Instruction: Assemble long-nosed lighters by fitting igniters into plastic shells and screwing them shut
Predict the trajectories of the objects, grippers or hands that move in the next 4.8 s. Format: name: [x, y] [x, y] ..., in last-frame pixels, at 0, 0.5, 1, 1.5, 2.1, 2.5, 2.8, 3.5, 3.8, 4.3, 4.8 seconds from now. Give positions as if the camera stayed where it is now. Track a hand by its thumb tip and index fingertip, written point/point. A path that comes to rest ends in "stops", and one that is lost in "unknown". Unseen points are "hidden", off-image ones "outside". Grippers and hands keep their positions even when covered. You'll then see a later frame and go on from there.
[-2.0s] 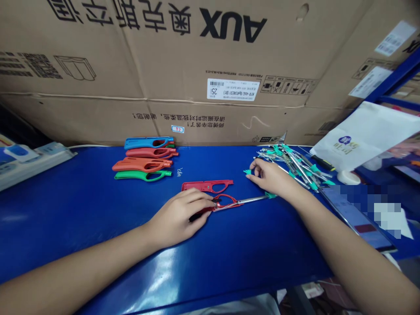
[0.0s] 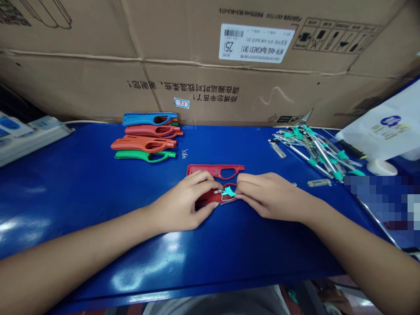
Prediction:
small clear gas tank: [278, 150] [278, 150] [278, 150] [278, 150] [274, 152] [223, 183] [213, 182] [209, 189] [214, 195] [211, 188] [214, 196]
left hand: [215, 202]/[226, 191] [215, 203]/[226, 192] [216, 204]/[229, 187] [217, 203]/[231, 194] [217, 206]/[230, 192] [221, 193]/[229, 184] [218, 191]/[224, 182] [219, 192]/[219, 184] [218, 195]/[226, 194] [217, 192]/[216, 191] [219, 199]/[220, 199]
right hand: [240, 195]/[241, 200] [241, 197]/[240, 202] [236, 196]/[239, 201] [243, 181]/[246, 180] [274, 156]/[277, 157] [227, 189]/[229, 186] [236, 188]/[222, 187] [233, 194]/[237, 195] [230, 198]/[237, 195] [231, 195]/[236, 196] [230, 194]/[237, 193]

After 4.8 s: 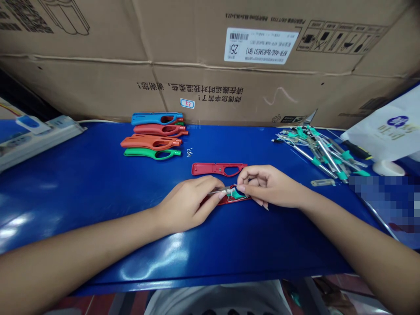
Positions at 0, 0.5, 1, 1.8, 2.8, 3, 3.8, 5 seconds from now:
right hand: [234, 190]/[241, 190] [235, 193]/[236, 195] [236, 193]/[237, 195] [236, 192]/[237, 196] [234, 191]/[238, 197] [234, 191]/[238, 197] [234, 192]/[234, 198] [231, 184]/[234, 188]

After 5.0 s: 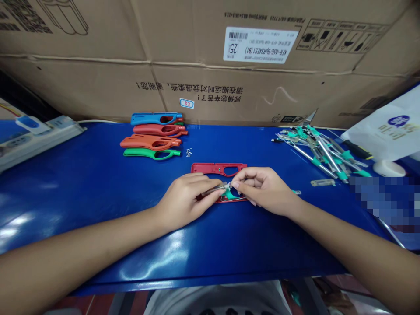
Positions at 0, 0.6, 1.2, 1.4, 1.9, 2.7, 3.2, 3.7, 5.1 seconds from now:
small clear gas tank: [215, 188] [216, 187] [217, 186] [216, 187] [214, 190] [212, 197] [212, 197] [213, 198] [214, 203]
left hand: [222, 194]/[225, 190] [223, 192]/[226, 186] [224, 191]/[228, 186] [224, 192]/[227, 186] [221, 194]/[226, 190] [214, 201]/[218, 197] [212, 200]/[219, 195] [214, 204]/[223, 198] [210, 206]/[217, 203]
right hand: [230, 184]/[233, 188] [230, 182]/[236, 186] [231, 179]/[235, 185] [229, 182]/[235, 186] [234, 177]/[235, 179] [244, 201]/[243, 198] [250, 199]/[246, 199] [249, 201]/[246, 199] [246, 199]/[247, 201]

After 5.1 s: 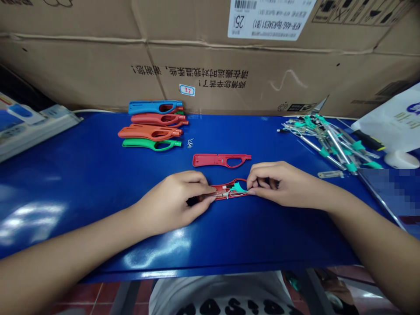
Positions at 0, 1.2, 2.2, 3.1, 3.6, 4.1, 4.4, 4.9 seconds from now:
left hand: [213, 198]/[219, 195] [218, 201]/[231, 197] [216, 205]/[228, 203] [206, 197]/[210, 196] [200, 195]/[205, 194] [203, 196]/[207, 195] [215, 209]/[233, 198] [218, 212]/[235, 194]
right hand: [249, 191]/[251, 193] [245, 192]/[240, 197] [239, 198]/[241, 198] [248, 191]/[240, 196] [250, 191]/[242, 197] [251, 191]/[244, 197] [250, 190]/[244, 194] [245, 196]/[247, 200]

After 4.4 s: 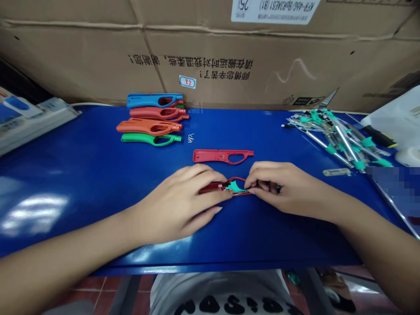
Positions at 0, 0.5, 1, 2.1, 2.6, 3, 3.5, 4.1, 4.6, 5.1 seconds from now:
red lighter shell cover half: [223, 156] [223, 156] [223, 156] [223, 156] [222, 156] [236, 159] [235, 159] [232, 169] [233, 175] [230, 179]
red lighter shell half with metal nozzle: [222, 187] [222, 185] [223, 185] [224, 182] [226, 182] [225, 183] [229, 182] [229, 182] [232, 184] hidden
left hand: [216, 206]/[234, 196] [219, 209]/[236, 192] [216, 203]/[235, 192] [210, 188]/[219, 179] [211, 186]/[218, 175] [209, 184]/[219, 177] [202, 170]/[216, 151] [210, 179]/[219, 162] [208, 185]/[218, 172] [205, 189]/[215, 177]
right hand: [252, 188]/[246, 192] [247, 194]/[249, 197] [254, 193]/[249, 199] [258, 184]/[261, 184] [255, 169]/[246, 164] [257, 165]/[258, 165] [256, 159]/[253, 156] [252, 171]/[243, 155] [246, 180]/[237, 167] [244, 185]/[235, 173]

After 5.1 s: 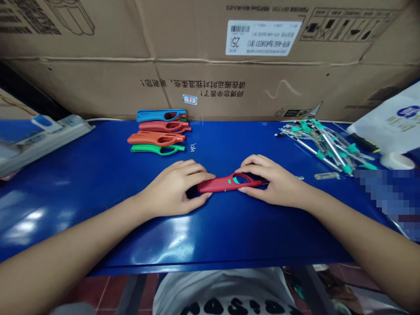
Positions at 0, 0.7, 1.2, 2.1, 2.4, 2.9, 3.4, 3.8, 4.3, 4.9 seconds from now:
red lighter shell cover half: [228, 183] [227, 183] [228, 182] [228, 183] [228, 181] [228, 182] [227, 178] [227, 178] [234, 164] [242, 167]
left hand: [207, 193]/[216, 182] [209, 192]/[215, 182] [211, 192]/[215, 181] [213, 194]/[218, 183] [212, 191]/[218, 180] [213, 190]/[219, 178] [213, 186]/[218, 175] [211, 189]/[216, 174] [211, 189]/[215, 165] [210, 191]/[222, 174]
right hand: [242, 188]/[233, 178] [241, 189]/[233, 177] [242, 187]/[234, 175] [239, 189]/[237, 178] [238, 188]/[234, 176] [237, 188]/[234, 176] [237, 180]/[230, 171] [237, 180]/[230, 169] [251, 161]/[243, 158] [250, 177]/[245, 180]

